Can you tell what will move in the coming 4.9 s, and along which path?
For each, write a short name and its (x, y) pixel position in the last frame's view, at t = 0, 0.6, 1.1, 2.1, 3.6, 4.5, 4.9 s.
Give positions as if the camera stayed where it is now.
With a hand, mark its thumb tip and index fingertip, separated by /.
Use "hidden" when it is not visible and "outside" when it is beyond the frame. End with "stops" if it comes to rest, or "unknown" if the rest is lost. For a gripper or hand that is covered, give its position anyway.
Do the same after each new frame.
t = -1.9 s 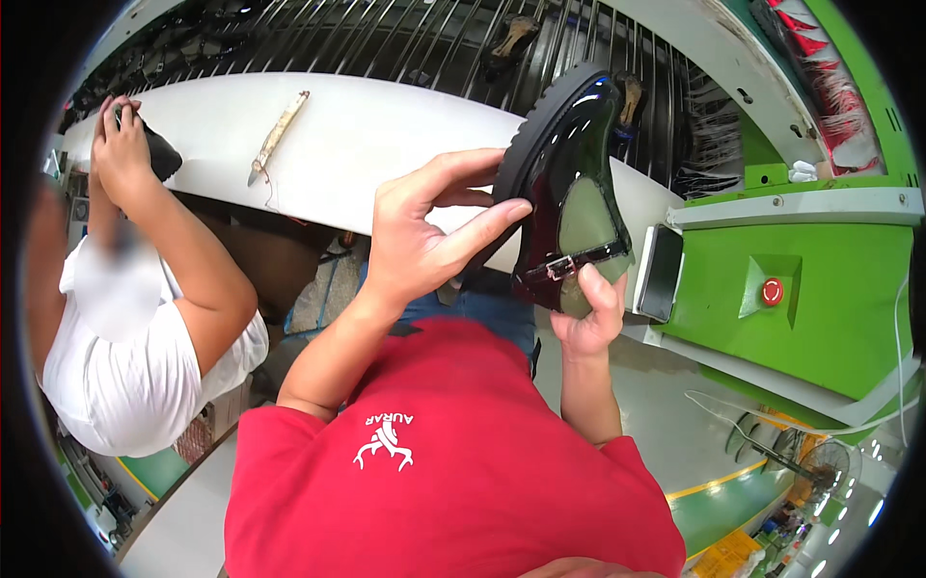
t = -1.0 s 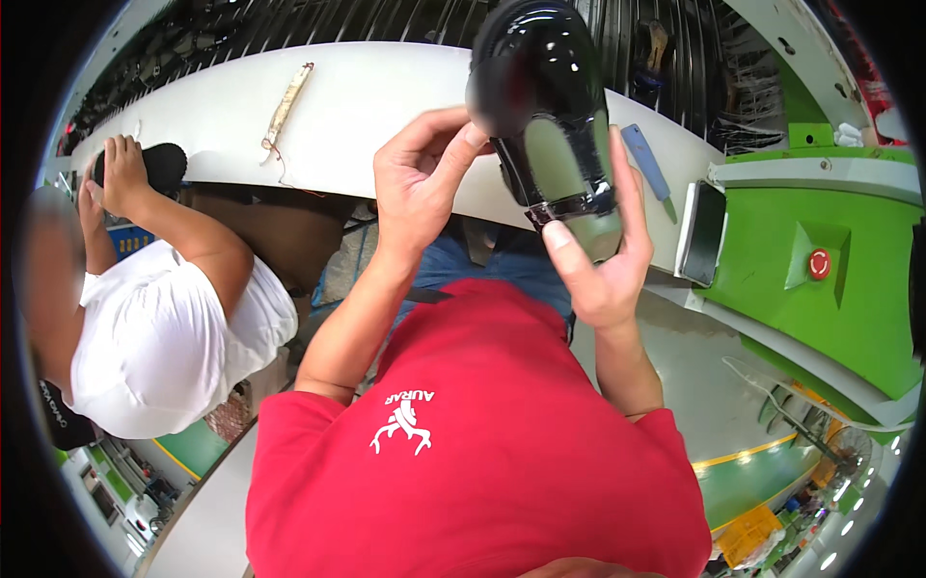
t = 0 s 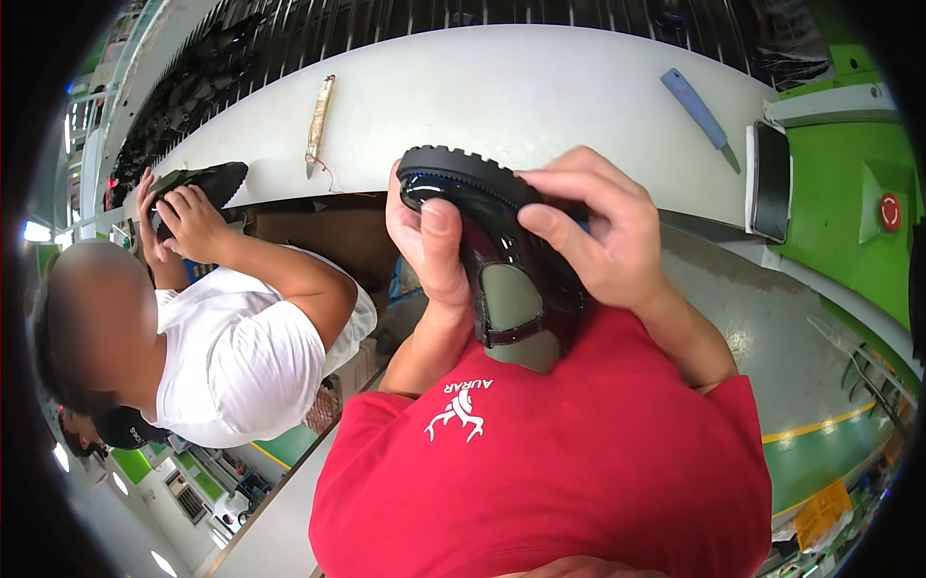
black patent buckle shoe on green last: (495, 246) (494, 213) (495, 169) (509, 90) (529, 118) (554, 136) (527, 102)
left hand: (428, 211)/(447, 166) (476, 166)/(438, 105) (357, 91)/(437, 77) (517, 138)/(458, 53) (564, 171)/(513, 82) (590, 197)/(522, 100) (537, 143)/(468, 77)
right hand: (523, 216)/(519, 180) (506, 130)/(529, 135) (570, 281)/(614, 109) outside (567, 69)/(511, 44) (590, 88)/(537, 67) (520, 111)/(504, 79)

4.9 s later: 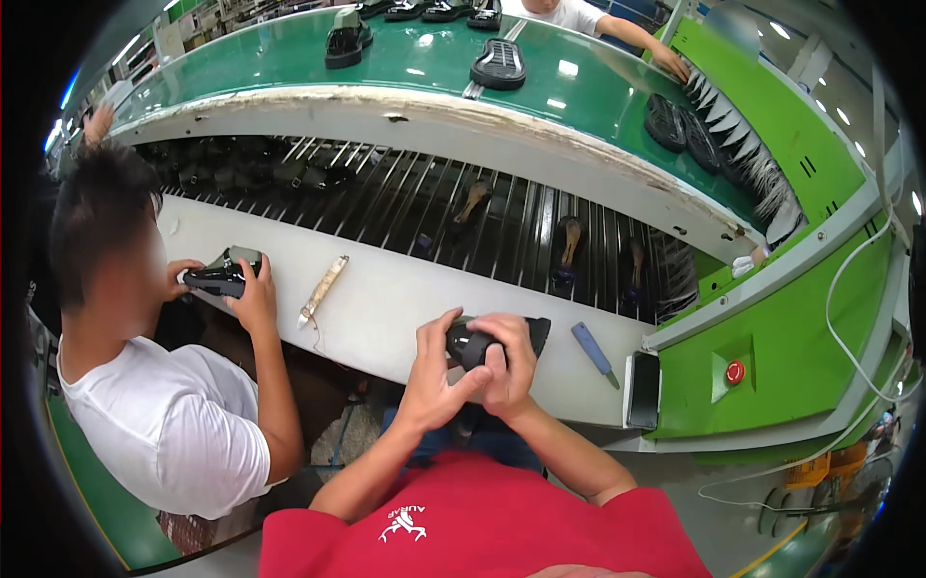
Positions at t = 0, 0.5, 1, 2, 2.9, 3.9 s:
black patent buckle shoe on green last: (489, 341) (470, 367) (471, 363) (498, 377) (506, 357) (514, 358)
left hand: (487, 368)/(450, 312) (461, 411)/(450, 339) (473, 400)/(459, 340) (497, 396)/(520, 354) (483, 374)/(475, 325) (475, 399)/(475, 318)
right hand: (489, 347)/(483, 325) (496, 388)/(494, 363) (492, 385)/(492, 368) (515, 408)/(527, 366) (515, 395)/(553, 324) (512, 403)/(568, 318)

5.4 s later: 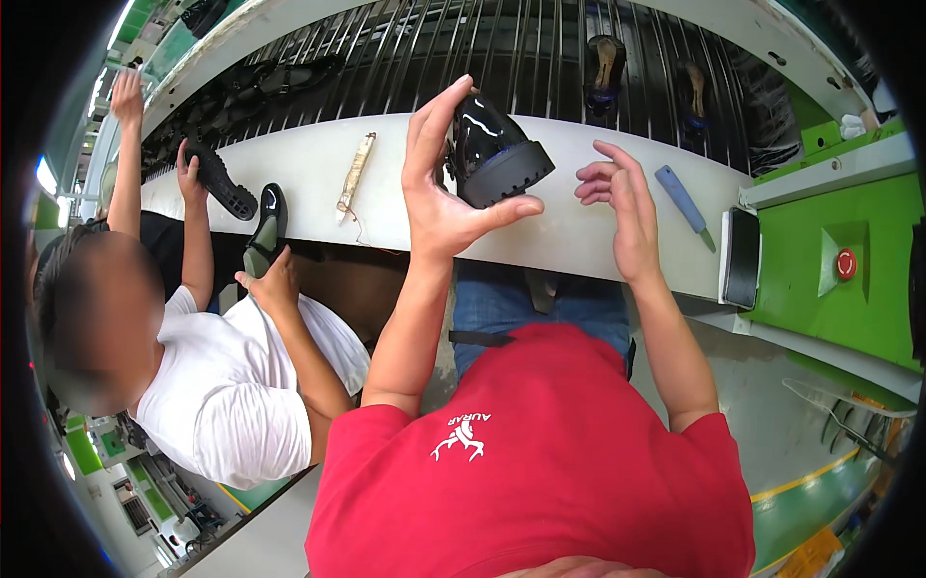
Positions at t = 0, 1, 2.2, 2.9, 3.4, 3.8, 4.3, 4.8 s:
black patent buckle shoe on green last: (492, 149) (530, 190) (516, 195) stops
blue-handled knife: (683, 204) (660, 189) (638, 183) (648, 183) (635, 183) (632, 184) (653, 183) (648, 182)
left hand: (546, 207)/(468, 85) (588, 244)/(610, 153) (592, 248)/(602, 159) (589, 249)/(601, 162) (590, 243)/(598, 159) (592, 248)/(600, 168) stops
right hand: (617, 174)/(596, 145) (698, 153)/(685, 145) (665, 129)/(642, 176) (687, 132)/(667, 161) (675, 134)/(649, 165) (634, 128)/(627, 163) (690, 133)/(664, 154) (677, 150)/(647, 163)

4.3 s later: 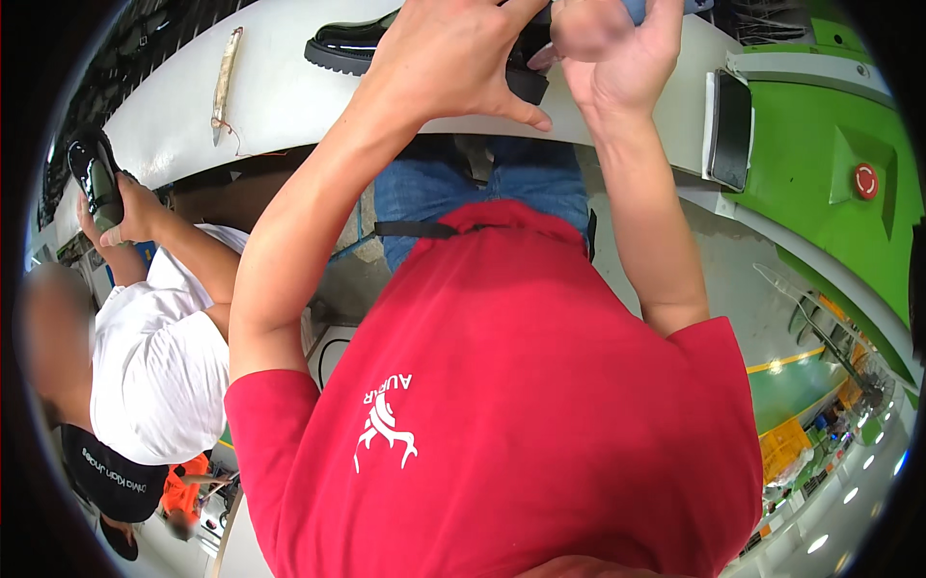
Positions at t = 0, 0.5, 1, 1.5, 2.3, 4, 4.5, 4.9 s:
black patent buckle shoe on green last: (420, 48) (420, 48) (456, 27) hidden hidden hidden hidden hidden
blue-handled knife: (622, 14) (619, 2) (655, 23) (646, 56) (672, 38) stops
black patent buckle shoe on green last: hidden hidden outside outside outside (606, 32) (603, 35) (597, 1)
black rubber lug sole: hidden hidden hidden hidden hidden outside (375, 52) outside
left hand: (536, 105)/outside (532, 104)/(535, 4) (507, 90)/outside unknown
right hand: outside outside (606, 17)/(633, 11) (599, 54)/(627, 41) outside (593, 90)/(626, 64) (596, 83)/(618, 73) (582, 23)/outside

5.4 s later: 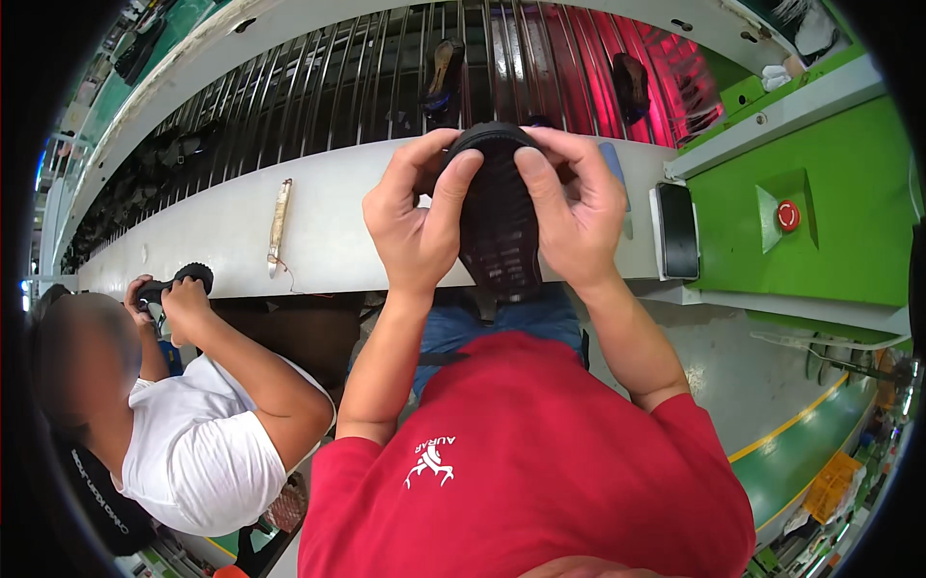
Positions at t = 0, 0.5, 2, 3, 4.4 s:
black patent buckle shoe on green last: (544, 133) (544, 133) (505, 246) (500, 244) (576, 212)
black rubber lug sole: (496, 210) (479, 200) (453, 197) (452, 205) (513, 188)
left hand: (469, 152)/(454, 134) (448, 107)/(455, 108) (515, 210)/(464, 129) (507, 210)/(465, 140) (507, 223)/(491, 180)
right hand: (514, 159)/(526, 133) (560, 163)/(583, 140) (524, 335)/(556, 246) (520, 336)/(552, 246) (609, 284)/(607, 222)

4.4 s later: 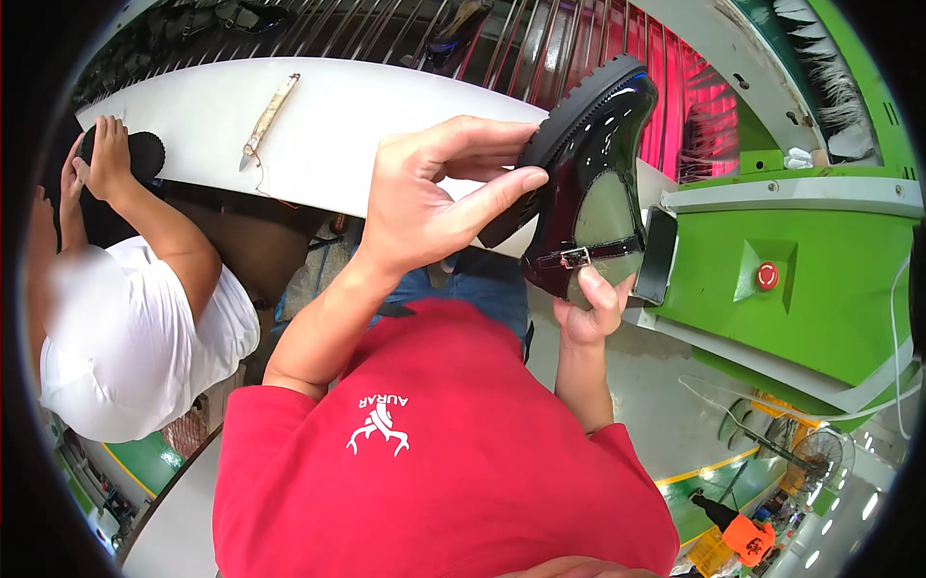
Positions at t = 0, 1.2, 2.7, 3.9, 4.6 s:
black patent buckle shoe on green last: (593, 195) (395, 277) (467, 222) (457, 132) (481, 147)
black rubber lug sole: (547, 147) (441, 221) (496, 175) (514, 137) (538, 138)
left hand: (526, 179)/(530, 132) (346, 190)/(379, 176) (436, 193)/(432, 112) (483, 156)/(468, 89) (504, 174)/(487, 102)
right hand: (590, 278)/(604, 221) (423, 254)/(451, 181) (506, 307)/(520, 267) (580, 83)/(489, 63) (578, 106)/(513, 84)

